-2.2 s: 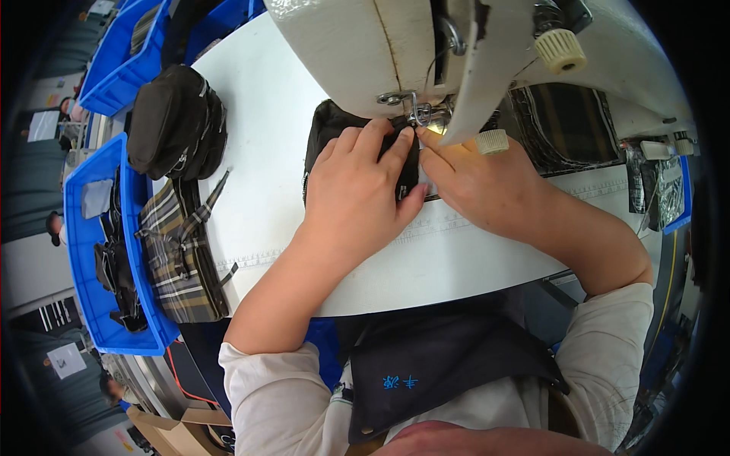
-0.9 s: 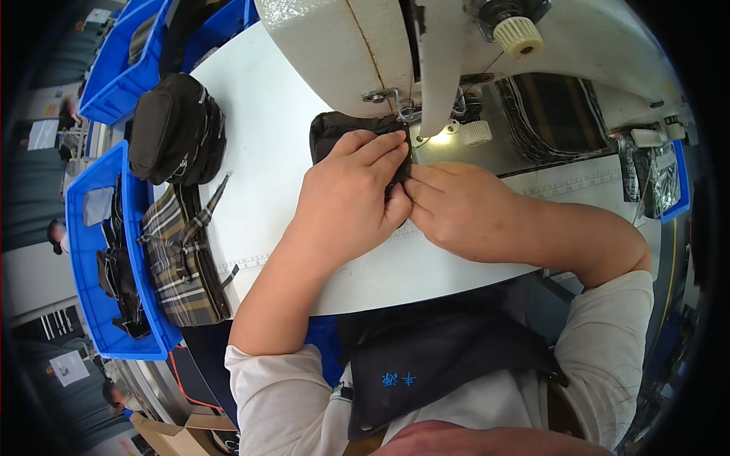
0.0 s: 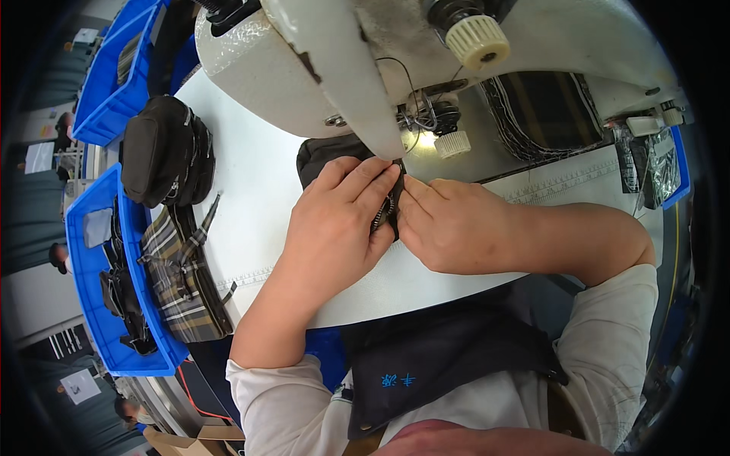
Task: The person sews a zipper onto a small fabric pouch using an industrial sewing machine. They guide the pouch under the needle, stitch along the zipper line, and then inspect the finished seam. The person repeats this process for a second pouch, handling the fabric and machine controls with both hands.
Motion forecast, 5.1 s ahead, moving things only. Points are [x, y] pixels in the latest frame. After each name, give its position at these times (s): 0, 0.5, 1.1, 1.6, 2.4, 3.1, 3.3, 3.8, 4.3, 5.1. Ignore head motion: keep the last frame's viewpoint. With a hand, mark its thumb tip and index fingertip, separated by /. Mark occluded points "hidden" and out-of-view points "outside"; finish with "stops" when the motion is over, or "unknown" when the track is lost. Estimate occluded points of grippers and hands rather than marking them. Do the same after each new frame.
dark zippered fabric pouch: [349, 182] [352, 178] [346, 176] [345, 166] [344, 159] [341, 155] [341, 158] [338, 163] [340, 162] [332, 157]
left hand: [380, 220]/[391, 168] [385, 215]/[396, 165] [372, 206]/[389, 170] [375, 197]/[385, 161] [363, 191]/[366, 182] [368, 176]/[379, 158] [376, 176]/[383, 160] [370, 187]/[387, 171] [381, 194]/[390, 176] [370, 176]/[388, 155]
right hand: [423, 228]/[422, 213] [426, 225]/[421, 209] [427, 230]/[410, 202] [425, 216]/[410, 193] [423, 185]/[405, 168] [420, 200]/[414, 190] [424, 204]/[417, 191] [419, 206]/[412, 194] [426, 208]/[421, 197] [424, 196]/[392, 174]

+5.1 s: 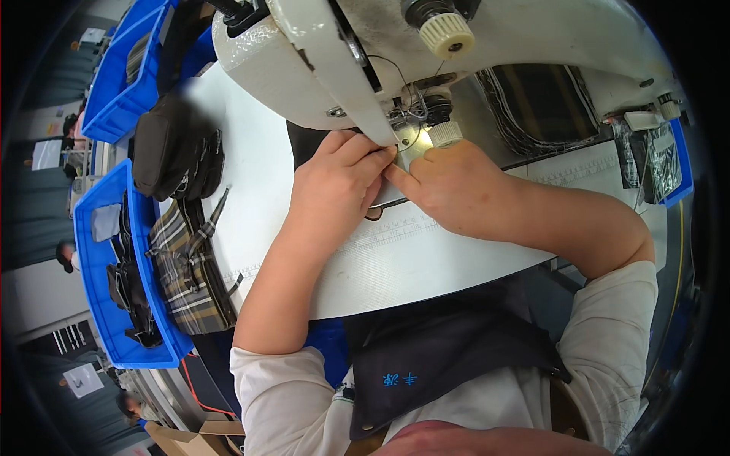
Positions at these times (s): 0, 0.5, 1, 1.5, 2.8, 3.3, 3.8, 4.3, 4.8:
dark zippered fabric pouch: [338, 153] [337, 149] [328, 146] [330, 145] [324, 141] [330, 148] [337, 159] stops
left hand: [374, 171]/[391, 150] [374, 168]/[392, 148] [374, 163]/[388, 142] [367, 165]/[383, 145] [354, 187]/[360, 137] [355, 177]/[372, 156] [365, 173]/[360, 155] [373, 146]/[373, 134] [370, 156]/[376, 143]
right hand: [427, 191]/[396, 169] [423, 190]/[404, 172] [420, 182]/[408, 164] [422, 182]/[416, 168] [417, 182]/[392, 162] [414, 192]/[394, 174] [412, 199]/[393, 179] [410, 210]/[385, 186] [409, 214]/[387, 189]

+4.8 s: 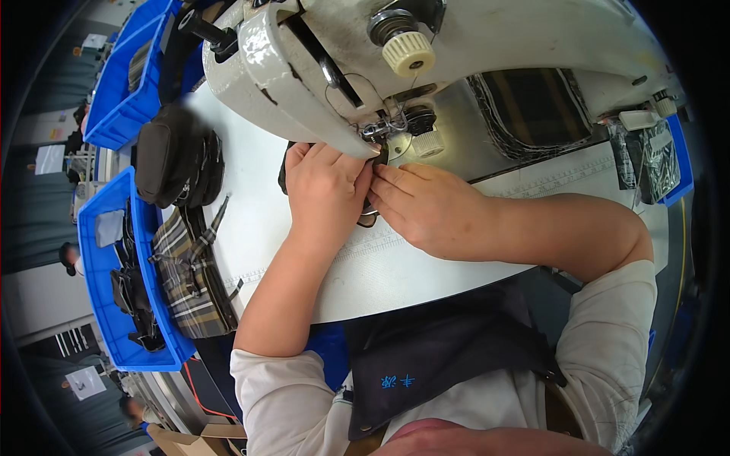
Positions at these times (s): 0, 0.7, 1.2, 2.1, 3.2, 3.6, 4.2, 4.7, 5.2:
left hand: [363, 164]/[369, 151] [373, 162]/[372, 150] [368, 168]/[373, 153] [375, 177]/[382, 160] [374, 179]/[383, 161] [379, 174]/[385, 157] [363, 185]/[365, 147] [375, 175]/[376, 168] [376, 190]/[381, 176]
right hand: [403, 220]/[381, 196] [401, 225]/[391, 209] [402, 226]/[385, 205] [411, 226]/[392, 209] [414, 213]/[402, 197] [418, 207]/[404, 192] [400, 211]/[385, 195] [410, 223]/[397, 202] [413, 226]/[405, 209]

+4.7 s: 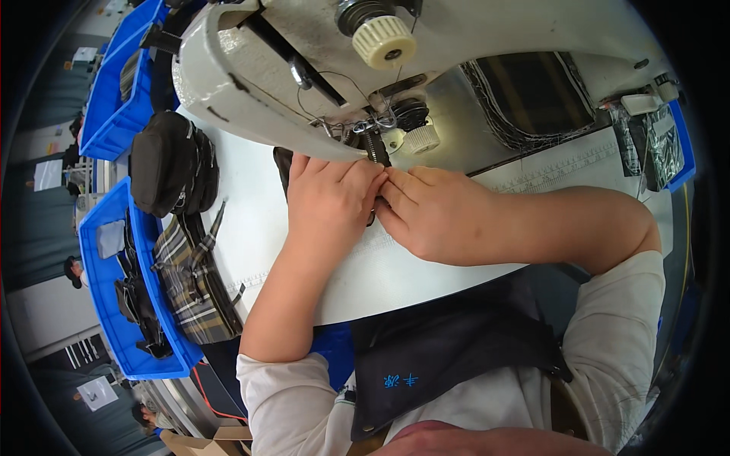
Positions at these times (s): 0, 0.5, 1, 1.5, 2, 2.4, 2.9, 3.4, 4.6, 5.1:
dark zippered fabric pouch: [328, 173] [329, 175] [328, 175] [326, 172] [321, 168] [317, 165] [318, 164] [319, 160] stops
left hand: [371, 173]/[372, 166] [373, 188]/[377, 173] [378, 183]/[380, 174] [374, 179]/[378, 164] [374, 171]/[376, 159] [372, 162]/[372, 152] [373, 172]/[375, 158] [369, 162]/[374, 144] [353, 164]/[355, 148] [359, 166]/[357, 146]
right hand: [410, 219]/[395, 199] [414, 223]/[404, 206] [415, 216]/[405, 198] [416, 214]/[406, 195] [416, 203]/[400, 182] [416, 196]/[399, 174] [416, 200]/[399, 181] [412, 188]/[398, 174] [399, 191]/[393, 183] [405, 194]/[400, 183]

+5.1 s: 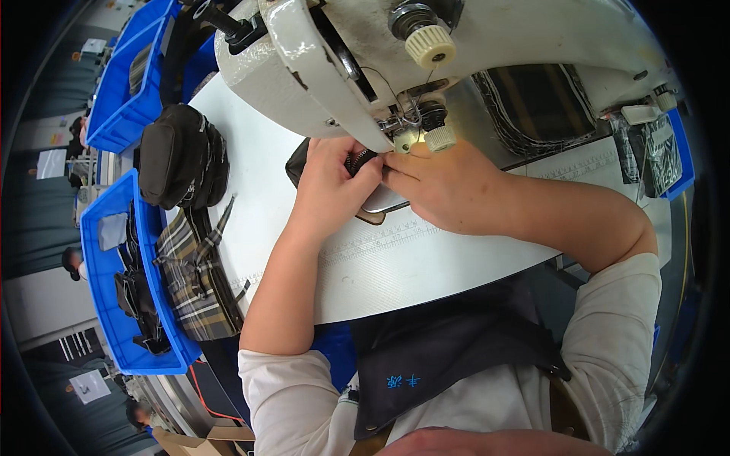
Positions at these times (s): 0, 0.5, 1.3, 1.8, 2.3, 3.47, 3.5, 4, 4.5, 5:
dark zippered fabric pouch: [335, 157] [337, 156] [334, 159] [333, 163] [334, 164] [348, 181] [349, 182] [352, 177] [354, 186] [356, 183]
left hand: [370, 167]/[369, 148] [374, 160]/[377, 144] [376, 170]/[381, 154] [381, 164]/[383, 150] [376, 166]/[381, 150] [370, 161]/[378, 145] [369, 161]/[378, 144] [369, 152]/[379, 141] [369, 140]/[377, 137] [371, 170]/[385, 152]
right hand: [414, 196]/[409, 184] [420, 192]/[408, 177] [425, 203]/[410, 184] [422, 196]/[409, 175] [422, 193]/[405, 168] [411, 213]/[404, 206] [412, 213]/[401, 205] [407, 186]/[401, 182] [404, 175]/[392, 169] [414, 197]/[410, 192]

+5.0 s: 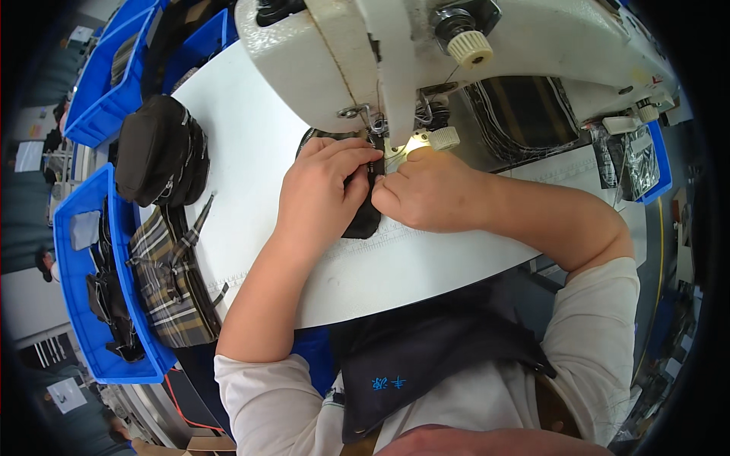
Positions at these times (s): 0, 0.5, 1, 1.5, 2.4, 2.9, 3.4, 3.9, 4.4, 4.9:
dark zippered fabric pouch: [342, 182] [346, 186] [348, 187] [349, 184] [353, 184] [353, 175] [345, 169] [339, 150] [337, 144] [332, 280]
left hand: [358, 170]/[373, 152] [362, 174]/[371, 152] [367, 175]/[376, 149] [369, 174]/[376, 155] [370, 175]/[368, 154] [362, 167]/[369, 144] [364, 178]/[375, 155] [358, 165]/[370, 143] [363, 162]/[372, 142] [369, 312]/[357, 278]
right hand: [400, 198]/[396, 193] [404, 202]/[402, 196] [405, 203]/[408, 197] [406, 194]/[408, 187] [405, 192]/[412, 188] [413, 178]/[407, 166] [416, 179]/[406, 165] [416, 165]/[392, 143] [406, 158]/[399, 147] [396, 151]/[393, 141]

